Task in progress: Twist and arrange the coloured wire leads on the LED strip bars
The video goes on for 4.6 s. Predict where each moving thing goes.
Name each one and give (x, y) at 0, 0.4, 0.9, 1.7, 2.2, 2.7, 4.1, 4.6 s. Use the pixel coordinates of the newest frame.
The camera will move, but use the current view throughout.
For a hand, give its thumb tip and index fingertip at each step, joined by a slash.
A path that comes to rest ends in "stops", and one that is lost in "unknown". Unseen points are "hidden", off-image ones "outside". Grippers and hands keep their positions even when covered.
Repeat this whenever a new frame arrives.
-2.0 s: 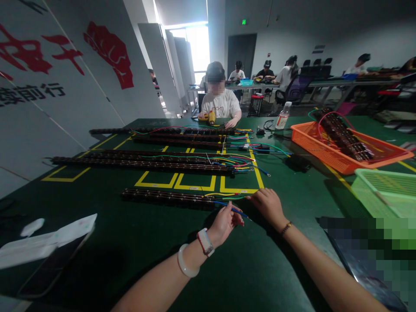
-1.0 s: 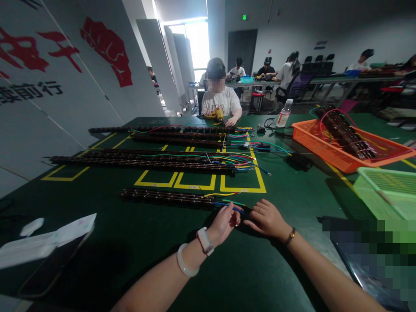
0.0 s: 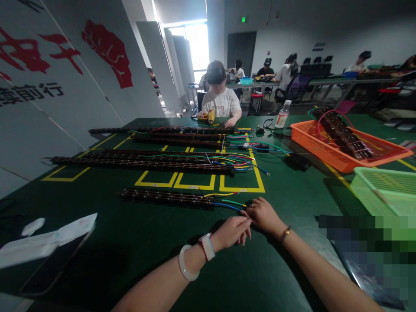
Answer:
short dark LED bar bundle with coloured leads: (169, 198) (170, 200) (169, 199) (184, 179) (181, 176) stops
long dark LED bar bundle with coloured leads: (178, 142) (178, 142) (178, 142) (178, 142) (178, 142) (176, 141) (178, 142) (166, 143)
left hand: (252, 220)/(251, 236) (253, 245)/(253, 261) (203, 242)/(209, 252) (170, 224)/(176, 224) (170, 209)/(165, 198) (174, 177)/(158, 173) unknown
right hand: (244, 211)/(251, 218) (223, 209)/(223, 197) (210, 205)/(214, 198) (224, 168)/(226, 163) (232, 158)/(233, 155) (232, 155)/(233, 151) (235, 155)/(237, 153) (220, 137)/(225, 133)

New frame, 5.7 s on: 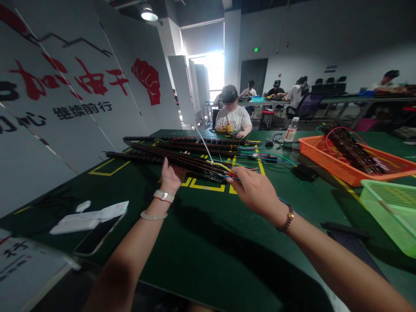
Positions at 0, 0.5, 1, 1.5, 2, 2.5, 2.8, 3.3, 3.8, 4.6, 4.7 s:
long dark LED bar bundle with coloured leads: (179, 161) (164, 184) (163, 183) (163, 186) (169, 186) (168, 185) stops
left hand: (167, 157)/(183, 153) (164, 182)/(176, 179) (206, 214)/(217, 223) (248, 237)/(255, 251) (258, 233)/(267, 246) (254, 230)/(262, 241) (253, 227)/(263, 240) (241, 219)/(249, 221) (241, 215)/(246, 217) (243, 214)/(249, 218) (242, 213)/(249, 218)
right hand: (229, 180)/(230, 176) (227, 200)/(228, 198) (233, 207)/(234, 207) (235, 219)/(238, 222) (237, 219)/(242, 225) (238, 213)/(238, 221) (239, 220)/(242, 226) (241, 221)/(243, 223) (241, 230)/(237, 220) (256, 237)/(257, 236) (256, 237)/(258, 236)

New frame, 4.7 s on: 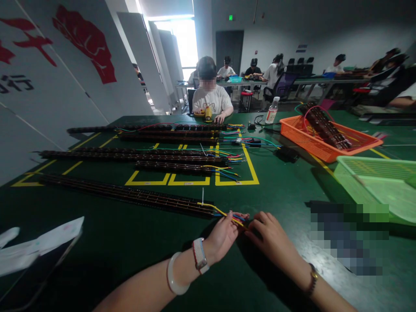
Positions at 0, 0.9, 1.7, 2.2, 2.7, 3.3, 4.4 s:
left hand: (232, 210)/(241, 214) (233, 209)/(241, 215) (232, 205)/(241, 211) (232, 206)/(239, 215) (233, 207)/(239, 214) (240, 212)/(249, 224) (244, 217)/(249, 229)
right hand: (249, 232)/(251, 231) (246, 202)/(246, 199) (251, 203)/(257, 208) (247, 208)/(250, 212) (251, 211)/(263, 229) (252, 220)/(261, 234) (235, 210)/(234, 210)

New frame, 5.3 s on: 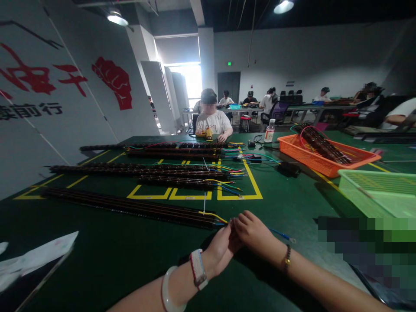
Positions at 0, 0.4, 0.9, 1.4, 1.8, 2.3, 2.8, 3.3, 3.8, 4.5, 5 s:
left hand: (234, 221)/(237, 224) (234, 221)/(236, 224) (235, 222)/(241, 224) (235, 221)/(241, 223) (235, 219)/(242, 224) (236, 220)/(243, 226) (235, 220)/(244, 225) (235, 221)/(242, 228) (235, 220)/(242, 227) (236, 220)/(243, 227) (249, 233)/(256, 242)
right hand: (237, 229)/(235, 227) (237, 234)/(232, 228) (248, 238)/(248, 235) (249, 237)/(248, 235) (251, 211)/(254, 214) (245, 211)/(246, 209) (249, 234)/(259, 238) (248, 210)/(254, 213) (248, 221)/(255, 226) (253, 250)/(257, 244) (262, 234)/(255, 240)

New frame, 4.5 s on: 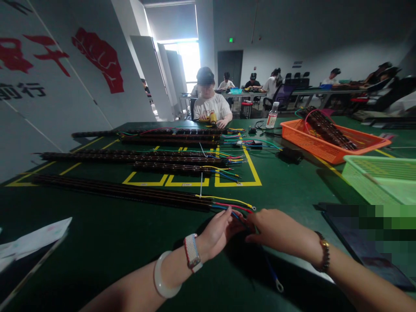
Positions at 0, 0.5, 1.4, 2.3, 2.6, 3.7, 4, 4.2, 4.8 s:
left hand: (232, 207)/(240, 214) (246, 220)/(253, 229) (245, 218)/(253, 239) (235, 209)/(246, 215) (235, 211)/(238, 213) (235, 210)/(240, 212) (232, 205)/(241, 213) (233, 206)/(240, 213) (231, 204)/(236, 210)
right hand: (249, 236)/(253, 230) (259, 221)/(252, 227) (239, 205)/(235, 205) (237, 214)/(239, 214) (238, 217)/(236, 216) (253, 227)/(253, 228) (258, 210)/(260, 212) (256, 196)/(259, 198) (250, 192)/(251, 194)

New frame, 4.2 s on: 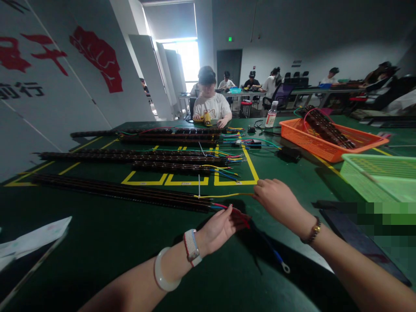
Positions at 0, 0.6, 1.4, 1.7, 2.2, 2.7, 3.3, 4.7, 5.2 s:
left hand: (232, 205)/(239, 211) (230, 202)/(235, 208) (230, 203)/(235, 208) (229, 203)/(236, 209) (227, 204)/(233, 213) (227, 204)/(234, 213) (230, 202)/(243, 212) (242, 215)/(245, 243) (242, 216)/(245, 242)
right hand: (255, 194)/(258, 196) (249, 191)/(250, 192) (240, 222)/(245, 218) (246, 201)/(251, 204) (244, 204)/(249, 208) (241, 211)/(257, 217) (259, 219)/(252, 220) (242, 195)/(240, 199) (235, 207)/(240, 217)

